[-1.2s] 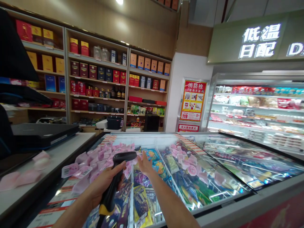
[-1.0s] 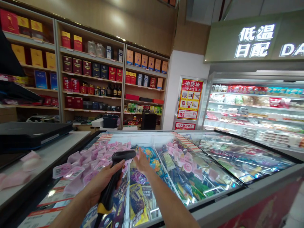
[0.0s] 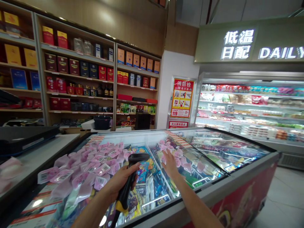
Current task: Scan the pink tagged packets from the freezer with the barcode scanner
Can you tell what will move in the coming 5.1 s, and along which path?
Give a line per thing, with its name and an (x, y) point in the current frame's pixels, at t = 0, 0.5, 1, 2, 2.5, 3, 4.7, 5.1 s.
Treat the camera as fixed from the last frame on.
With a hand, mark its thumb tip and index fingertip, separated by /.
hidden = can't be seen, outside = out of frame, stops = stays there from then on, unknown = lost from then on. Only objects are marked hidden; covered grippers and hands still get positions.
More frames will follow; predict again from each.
black and yellow barcode scanner: (129, 177) (125, 179) (121, 183) (130, 179) (137, 171) (141, 168) (124, 180) (117, 185)
pink packet: hidden hidden hidden (178, 154) (211, 156) (203, 154) stops
left hand: (141, 162)/(137, 172) (137, 164)/(134, 174) (135, 166)/(131, 177) (142, 164)/(137, 175) (146, 162)/(142, 173) (148, 163)/(144, 176) (131, 169)/(130, 179) (128, 169)/(125, 180)
right hand: (164, 162)/(162, 152) (162, 152)/(159, 154) unknown

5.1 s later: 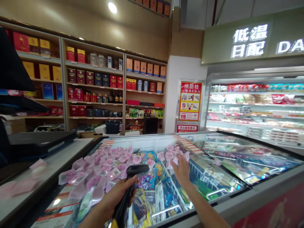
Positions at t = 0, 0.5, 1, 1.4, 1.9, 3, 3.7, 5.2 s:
black and yellow barcode scanner: (127, 190) (111, 187) (110, 185) (118, 186) (123, 187) (117, 189) (123, 188) (128, 184)
pink packet: (175, 161) (139, 161) hidden hidden hidden hidden hidden hidden
pink packet: hidden (161, 156) (161, 156) (154, 156) (152, 160) hidden hidden hidden
left hand: (138, 174)/(135, 186) (121, 174)/(119, 186) (120, 173)/(119, 184) (128, 170)/(126, 181) (134, 170)/(130, 183) (129, 171)/(126, 182) (134, 171)/(131, 182) (137, 166)/(134, 177)
right hand: (173, 161)/(176, 155) (142, 162)/(146, 157) (145, 155)/(147, 151) (158, 160)/(156, 156) (154, 163)/(155, 150) (160, 157)/(161, 149) (155, 162)/(158, 151) (168, 163)/(167, 165)

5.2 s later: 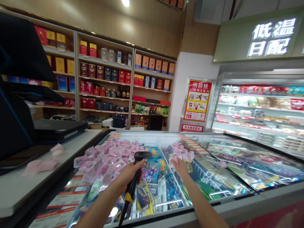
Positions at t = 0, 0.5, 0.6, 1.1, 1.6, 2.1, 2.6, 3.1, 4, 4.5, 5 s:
black and yellow barcode scanner: (136, 174) (138, 175) (138, 175) (140, 164) (147, 162) (150, 172) (146, 170) (136, 171) (145, 172) (142, 170) (137, 169)
pink packet: (173, 160) (164, 155) (162, 154) (154, 150) hidden hidden hidden hidden hidden hidden hidden
pink packet: hidden hidden hidden hidden (176, 152) (169, 151) (166, 150) (148, 153) hidden hidden hidden
pink packet: hidden hidden hidden hidden hidden hidden hidden hidden (171, 156) (161, 152) hidden
left hand: (145, 159)/(142, 168) (149, 162)/(144, 172) (149, 162)/(144, 172) (148, 153)/(146, 162) (154, 151)/(152, 160) (159, 159)/(156, 168) (156, 157)/(152, 165) (145, 157)/(143, 168) (154, 159)/(151, 169) (150, 158)/(147, 167) (147, 157)/(144, 167)

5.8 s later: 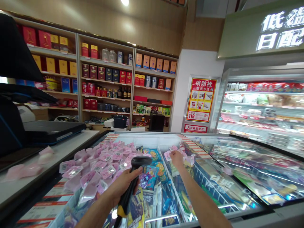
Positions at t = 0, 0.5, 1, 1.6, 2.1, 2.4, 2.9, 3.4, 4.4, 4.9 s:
black and yellow barcode scanner: (132, 181) (132, 180) (135, 172) (134, 174) (131, 178) (128, 178) (128, 176) (134, 172) (133, 179) (132, 177)
pink packet: (168, 155) (158, 154) (148, 158) hidden hidden hidden hidden hidden hidden hidden
pink packet: hidden hidden hidden hidden (158, 154) (158, 155) (150, 152) hidden hidden hidden
pink packet: hidden hidden hidden hidden (173, 150) (173, 150) (173, 150) (168, 152) (161, 154) (152, 154)
left hand: (143, 167)/(139, 176) (145, 166)/(140, 177) (145, 158)/(144, 168) (144, 161)/(143, 170) (143, 165)/(139, 175) (140, 163)/(138, 173) (138, 162)/(137, 171) (143, 161)/(141, 171) (146, 167)/(141, 177) (143, 163)/(141, 174)
right hand: (171, 155)/(170, 155) (161, 154)/(160, 156) (156, 153)/(155, 155) (176, 158)/(177, 156) (160, 158)/(161, 155) (159, 158)/(160, 154) (158, 158)/(158, 147) (170, 153)/(169, 151) (166, 152)/(164, 152) unknown

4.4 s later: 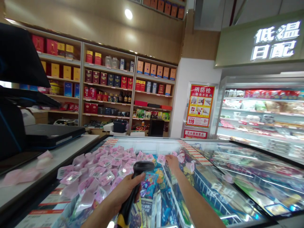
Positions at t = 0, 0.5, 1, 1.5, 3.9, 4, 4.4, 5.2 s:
black and yellow barcode scanner: (133, 186) (132, 184) (134, 181) (134, 184) (138, 184) (140, 184) (143, 186) (133, 187)
pink packet: (161, 160) (152, 159) hidden hidden hidden hidden hidden hidden
pink packet: (181, 158) (181, 158) (172, 159) (162, 160) hidden hidden hidden hidden
pink packet: hidden (174, 154) (174, 154) (174, 154) (160, 159) (161, 158) (161, 158) hidden
pink packet: (190, 167) (190, 167) (190, 167) (190, 167) (190, 167) (190, 167) (189, 167) (159, 161)
left hand: (146, 173)/(141, 184) (143, 169)/(141, 180) (145, 169)/(142, 179) (146, 170)/(142, 181) (149, 168)/(145, 179) (151, 169)/(148, 180) (155, 171)/(150, 182) (144, 172)/(141, 183)

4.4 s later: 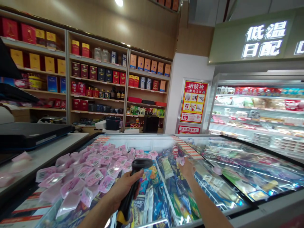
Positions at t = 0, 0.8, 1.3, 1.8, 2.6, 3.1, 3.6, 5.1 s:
black and yellow barcode scanner: (132, 185) (120, 187) (131, 176) (165, 164) (156, 169) (130, 163) (133, 170) (120, 169)
pink packet: (181, 162) (151, 158) (153, 156) (153, 156) hidden hidden hidden hidden
pink packet: hidden hidden hidden hidden hidden (154, 154) (161, 152) (174, 153)
left hand: (144, 169)/(139, 180) (133, 171)/(129, 182) (140, 165)/(138, 171) (150, 169)/(144, 164) (145, 165)/(145, 160) (135, 156)/(136, 160) (140, 163)/(139, 171) (127, 163)/(125, 175)
right hand: (181, 164)/(183, 158) (151, 162)/(152, 153) (148, 160)/(147, 159) (168, 152)/(163, 152) (157, 157)/(152, 159) (154, 156)/(156, 152) (162, 157)/(163, 151) (148, 160)/(150, 151)

